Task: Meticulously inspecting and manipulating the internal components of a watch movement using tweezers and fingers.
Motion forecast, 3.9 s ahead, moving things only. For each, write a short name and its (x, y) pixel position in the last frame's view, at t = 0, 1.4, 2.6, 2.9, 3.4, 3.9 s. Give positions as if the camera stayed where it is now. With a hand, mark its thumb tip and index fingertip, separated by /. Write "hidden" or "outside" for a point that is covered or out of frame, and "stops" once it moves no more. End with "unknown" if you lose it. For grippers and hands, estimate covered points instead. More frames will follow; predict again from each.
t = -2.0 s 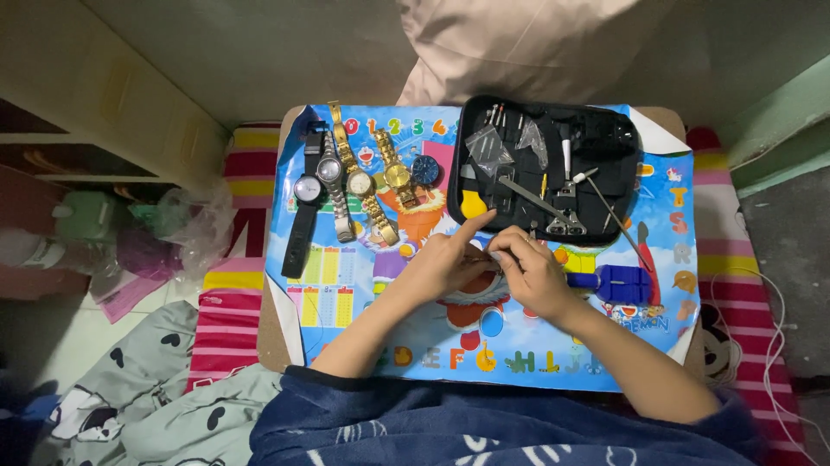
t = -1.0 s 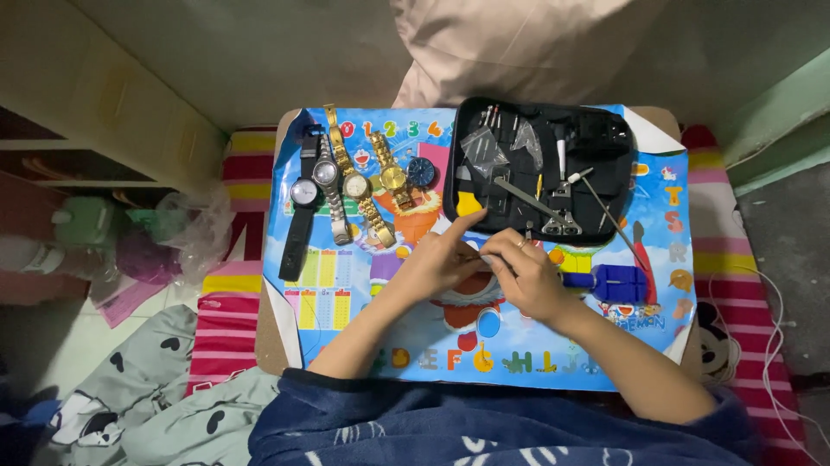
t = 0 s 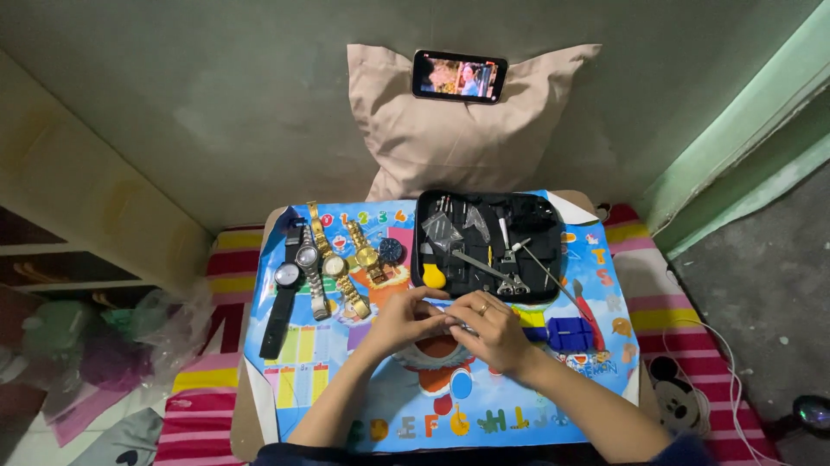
long thin metal tweezers: hidden (553, 270) (479, 322) stops
left hand: (446, 323)/(452, 295) (435, 327)/(438, 320) (429, 318)/(423, 298) stops
right hand: (448, 321)/(447, 317) (567, 295)/(570, 290) (498, 327)/(491, 323) stops

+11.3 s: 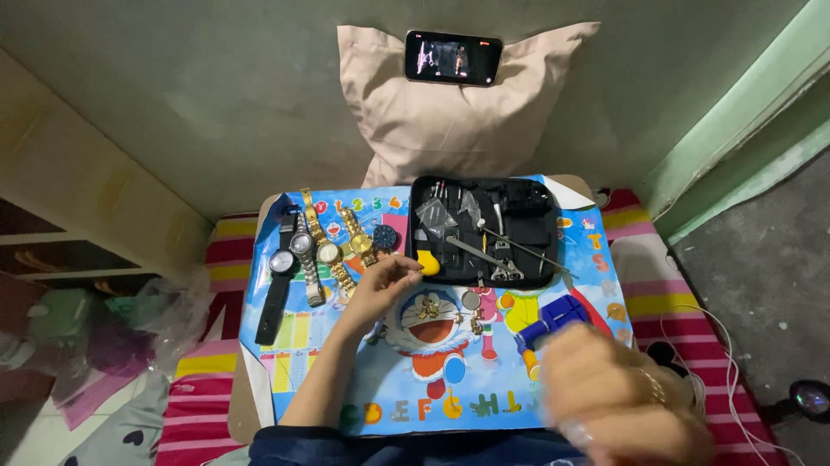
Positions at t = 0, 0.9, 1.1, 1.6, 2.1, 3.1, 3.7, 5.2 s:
small metal bracelet watch: (407, 273) (388, 268) (396, 276) (416, 288) (416, 290) (396, 275) stops
left hand: (419, 276)/(421, 271) (397, 268)/(392, 246) (411, 283)/(406, 252) (426, 303)/(424, 269) (422, 280)/(427, 276) (402, 267)/(398, 273) (408, 272)/(401, 268) (401, 272)/(399, 267)
right hand: (584, 458)/(568, 432) (396, 288)/(391, 253) (412, 290)/(399, 274) (434, 297)/(424, 291) (433, 313)/(426, 308) (400, 391)/(392, 362) (432, 330)/(431, 331) (479, 340)/(471, 333)

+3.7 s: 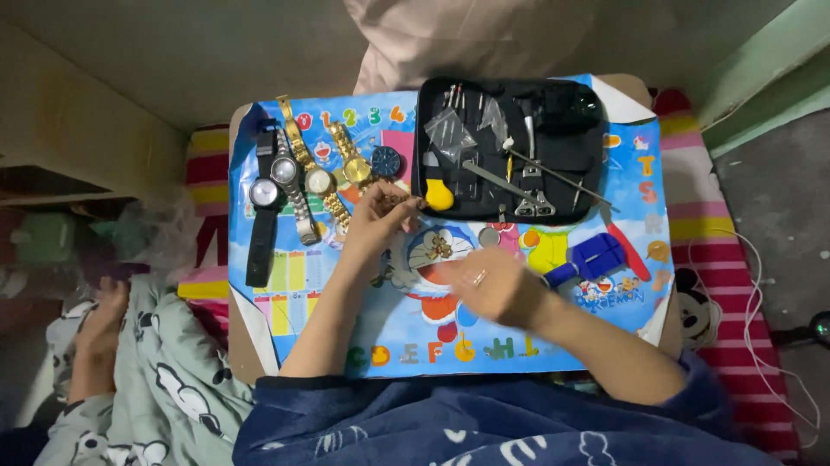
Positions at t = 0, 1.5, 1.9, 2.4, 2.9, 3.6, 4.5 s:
small metal bracelet watch: (399, 202) (397, 200) (398, 201) (398, 201) (394, 202) (398, 209) (411, 217)
left hand: (417, 201)/(408, 195) (407, 200)/(405, 193) (410, 200)/(408, 194) (411, 199)/(407, 194) (409, 198)/(404, 193) (422, 214)/(410, 199) (429, 229)/(423, 208)
right hand: (446, 274)/(445, 275) (497, 279)/(488, 272) (501, 256)/(496, 254) (503, 265)/(498, 258) (507, 280)/(512, 278) (465, 231)/(469, 232) (435, 255)/(442, 242)

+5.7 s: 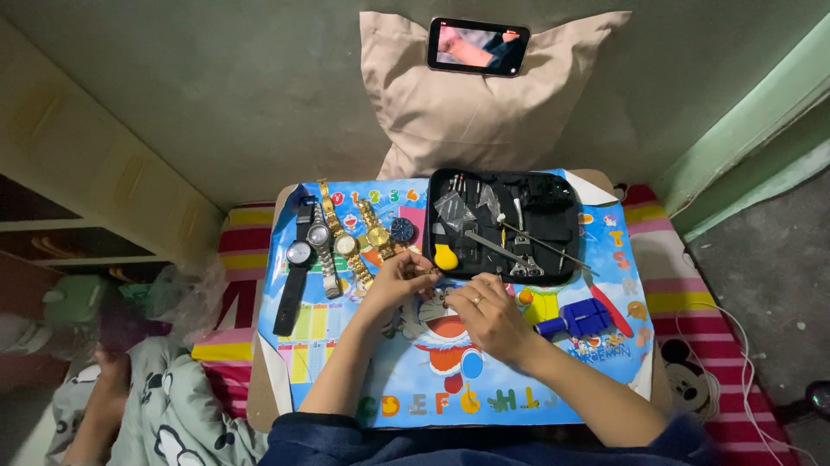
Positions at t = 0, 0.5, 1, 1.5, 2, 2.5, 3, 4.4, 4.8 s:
small metal bracelet watch: (420, 273) (434, 280) (442, 283) (443, 285) (443, 284) (438, 285) (441, 290) (444, 285) (436, 283)
left hand: (438, 279)/(432, 268) (450, 288)/(445, 278) (450, 286)/(446, 280) (451, 291)/(446, 285) (451, 289)/(444, 284) (450, 290)/(445, 283) (450, 296)/(449, 287) (456, 294)/(456, 270) (446, 287)/(448, 264)
right hand: (457, 306)/(446, 302) (462, 295)/(457, 292) (460, 290)/(456, 288) (454, 295)/(455, 297) (455, 298)/(452, 299) (447, 301)/(451, 302) (451, 298)/(449, 297) (464, 289)/(461, 291) (459, 291)/(451, 286)

